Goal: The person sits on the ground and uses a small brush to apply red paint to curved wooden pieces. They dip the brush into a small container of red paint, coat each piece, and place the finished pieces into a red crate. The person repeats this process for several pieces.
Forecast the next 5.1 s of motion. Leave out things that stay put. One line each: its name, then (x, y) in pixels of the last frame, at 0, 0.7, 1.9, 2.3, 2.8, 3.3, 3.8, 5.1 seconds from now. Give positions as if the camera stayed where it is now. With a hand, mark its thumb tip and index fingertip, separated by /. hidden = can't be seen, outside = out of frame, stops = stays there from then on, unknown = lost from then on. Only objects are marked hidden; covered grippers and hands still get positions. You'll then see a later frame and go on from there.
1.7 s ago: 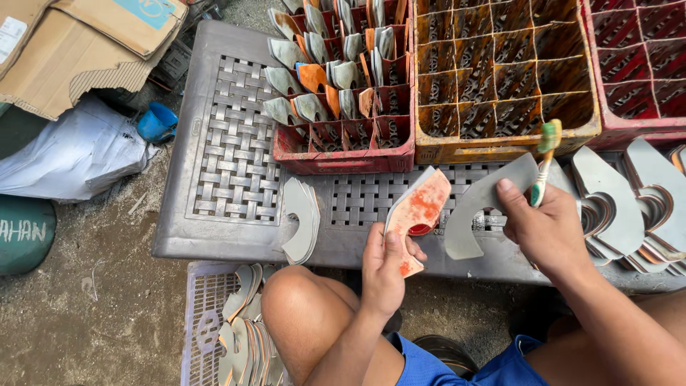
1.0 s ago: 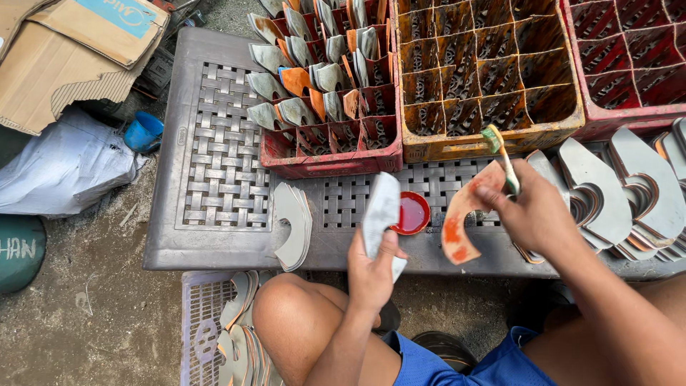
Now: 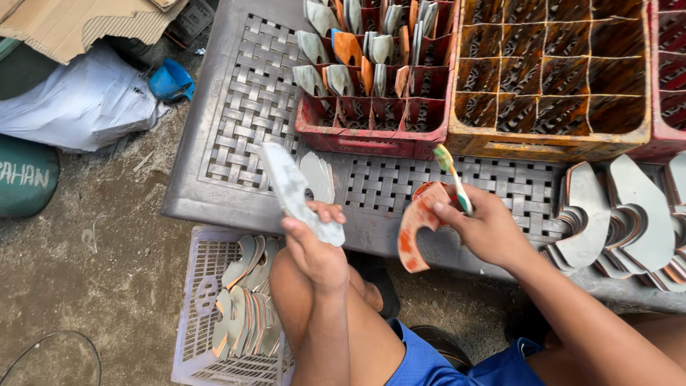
green and white toothbrush: (456, 181) (485, 199) (450, 209) (441, 206) (448, 217) (443, 241) (512, 182) (500, 161)
orange-stained curved piece: (415, 217) (373, 202) stops
small bunch of gray curved pieces: (292, 191) (455, 223) (319, 188) (346, 187) (358, 188) (362, 190) (392, 194) (418, 199)
left hand: (286, 225)/(316, 211) (446, 254)/(440, 250) (319, 221)/(341, 231) (340, 222)/(358, 232) (354, 221)/(371, 233) (357, 223)/(372, 232) (378, 222)/(402, 238) (401, 232)/(423, 249)
right hand: (436, 209)/(431, 198) (450, 230)/(453, 188) (476, 230)/(469, 210) (477, 230)/(460, 211) (477, 237)/(464, 215) (470, 250)/(455, 236) (536, 214)/(528, 182) (506, 185)/(505, 162)

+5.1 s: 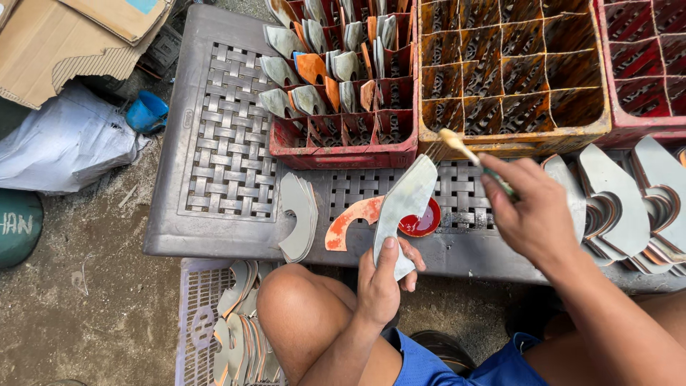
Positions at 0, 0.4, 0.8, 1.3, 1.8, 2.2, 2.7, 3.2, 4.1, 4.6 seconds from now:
green and white toothbrush: (477, 162) (463, 227) (469, 193) (439, 228) (424, 255) (443, 196) (432, 203) (498, 188) (494, 178) (458, 197)
small bunch of gray curved pieces: (400, 206) (401, 204) (402, 203) (412, 211) (410, 213) (401, 211) (390, 203) (423, 216) (441, 236) (429, 228)
left hand: (385, 240)/(409, 255) (383, 237)/(408, 254) (387, 236)/(411, 254) (388, 272)/(421, 259) (347, 254)/(415, 255) (345, 246)/(407, 255) (356, 234)/(396, 250) (419, 259)/(404, 241) (427, 279)/(408, 255) (423, 269)/(402, 248)
right hand: (485, 185)/(482, 162) (485, 241)/(462, 222) (494, 215)/(481, 189) (475, 247)/(451, 223) (456, 268)/(433, 246) (471, 227)/(459, 202) (463, 229)/(449, 197) (535, 213)/(521, 185) (530, 205)/(511, 178) (488, 227)/(474, 202)

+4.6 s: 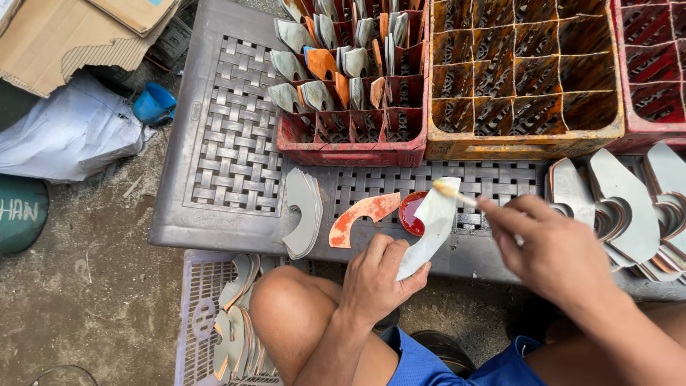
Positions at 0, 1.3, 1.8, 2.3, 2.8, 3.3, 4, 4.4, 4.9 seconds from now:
green and white toothbrush: (464, 198) (471, 210) (445, 253) (444, 242) (493, 249) (451, 267) (437, 217) (442, 199) (435, 246)
small bunch of gray curved pieces: (434, 228) (432, 229) (427, 228) (421, 225) (442, 238) (428, 248) (345, 218) stops
left hand: (427, 270)/(406, 248) (425, 268)/(402, 248) (419, 262)/(396, 245) (402, 256)/(394, 245) (416, 265)/(411, 248) (432, 273)/(377, 202) (369, 233)/(362, 214) (371, 237)/(366, 214) (368, 231)/(362, 212)
right hand: (493, 229)/(480, 204) (503, 238)/(485, 211) (483, 265)/(451, 241) (475, 264)/(448, 239) (474, 282)/(475, 231) (459, 281)/(454, 248) (453, 234)/(465, 222) (462, 223)/(467, 215) (459, 252)/(460, 249)

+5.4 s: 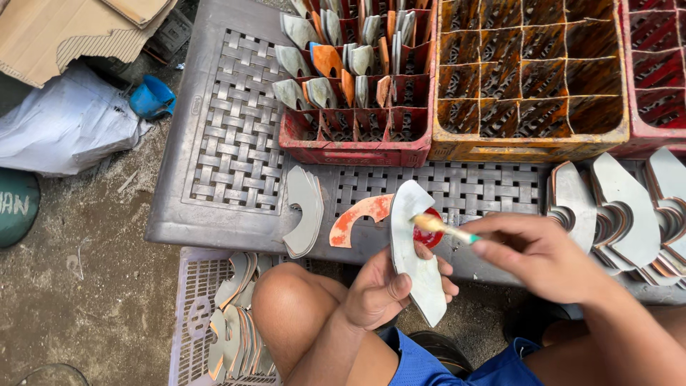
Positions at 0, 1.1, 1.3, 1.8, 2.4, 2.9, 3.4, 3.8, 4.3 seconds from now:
green and white toothbrush: (452, 231) (461, 203) (470, 194) (447, 238) (459, 218) (454, 237) (457, 252) (465, 226) (466, 197)
small bunch of gray curved pieces: (408, 251) (404, 254) (401, 252) (416, 268) (422, 230) (427, 232) (427, 239) (431, 238) (417, 228)
left hand: (406, 282)/(428, 256) (407, 290)/(424, 262) (408, 292)/(422, 262) (414, 304)/(435, 276) (403, 265)/(405, 236) (393, 264)/(402, 234) (385, 265)/(402, 237) (391, 267)/(406, 241) (403, 267)/(398, 236)
right hand: (483, 247)/(466, 230) (473, 228)/(465, 209) (481, 224)/(476, 208) (473, 239)/(462, 216) (484, 240)/(475, 216) (480, 244)/(471, 227) (482, 258)/(469, 242) (488, 232)/(481, 215) (482, 226)/(476, 207)

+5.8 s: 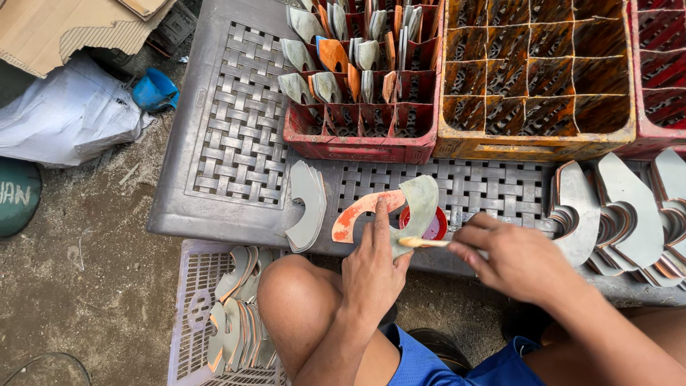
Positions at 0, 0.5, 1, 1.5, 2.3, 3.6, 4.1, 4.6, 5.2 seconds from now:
green and white toothbrush: (435, 243) (490, 173) (460, 206) (458, 235) (463, 254) (424, 138) (392, 71) (413, 38) (392, 85)
small bunch of gray curved pieces: (419, 214) (417, 212) (420, 232) (429, 243) (411, 225) (400, 109) (397, 64) (405, 55) (405, 79)
left hand: (408, 256)/(375, 197) (412, 255)/(380, 197) (403, 251)/(432, 228) (402, 254)/(440, 236) (395, 247)/(433, 226) (378, 252)/(416, 245) (413, 279)/(424, 266) stops
right hand: (456, 248)/(459, 235) (501, 194)/(508, 187) (475, 221)/(474, 214) (485, 235)/(485, 223) (491, 275)/(481, 260) (412, 138)/(422, 106) (394, 81)/(398, 50) (413, 51)/(424, 27) (395, 89)/(399, 60)

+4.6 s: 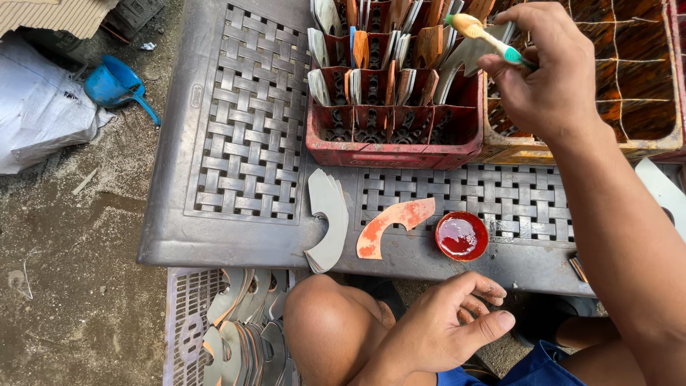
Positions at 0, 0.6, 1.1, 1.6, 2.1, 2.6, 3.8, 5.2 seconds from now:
green and white toothbrush: (490, 39) (445, 90) (449, 51) (524, 148) (573, 197) (462, 225) (505, 215) outside
orange-stained curved piece: (391, 216) (391, 216) (391, 216) (398, 219) (397, 220) (419, 236) (451, 247) (401, 219)
small bunch of gray curved pieces: (463, 56) (450, 82) (440, 82) stops
small red paint bowl: (461, 236) (461, 236) (461, 236) (461, 236) (461, 236) (461, 234) (497, 204) (497, 204)
left hand: (510, 319)/(500, 295) (507, 320)/(493, 297) (487, 312)/(467, 281) (398, 260)/(375, 222) (403, 257)/(393, 253) (428, 261)/(418, 259) (455, 267)/(443, 272) (411, 257)/(407, 242)
right hand: (486, 53)/(508, 26) (445, 95)/(459, 62) (437, 113)/(476, 28) (537, 181)/(548, 164) (535, 245)/(548, 212) (470, 264)/(481, 199) (547, 230)/(521, 212) outside

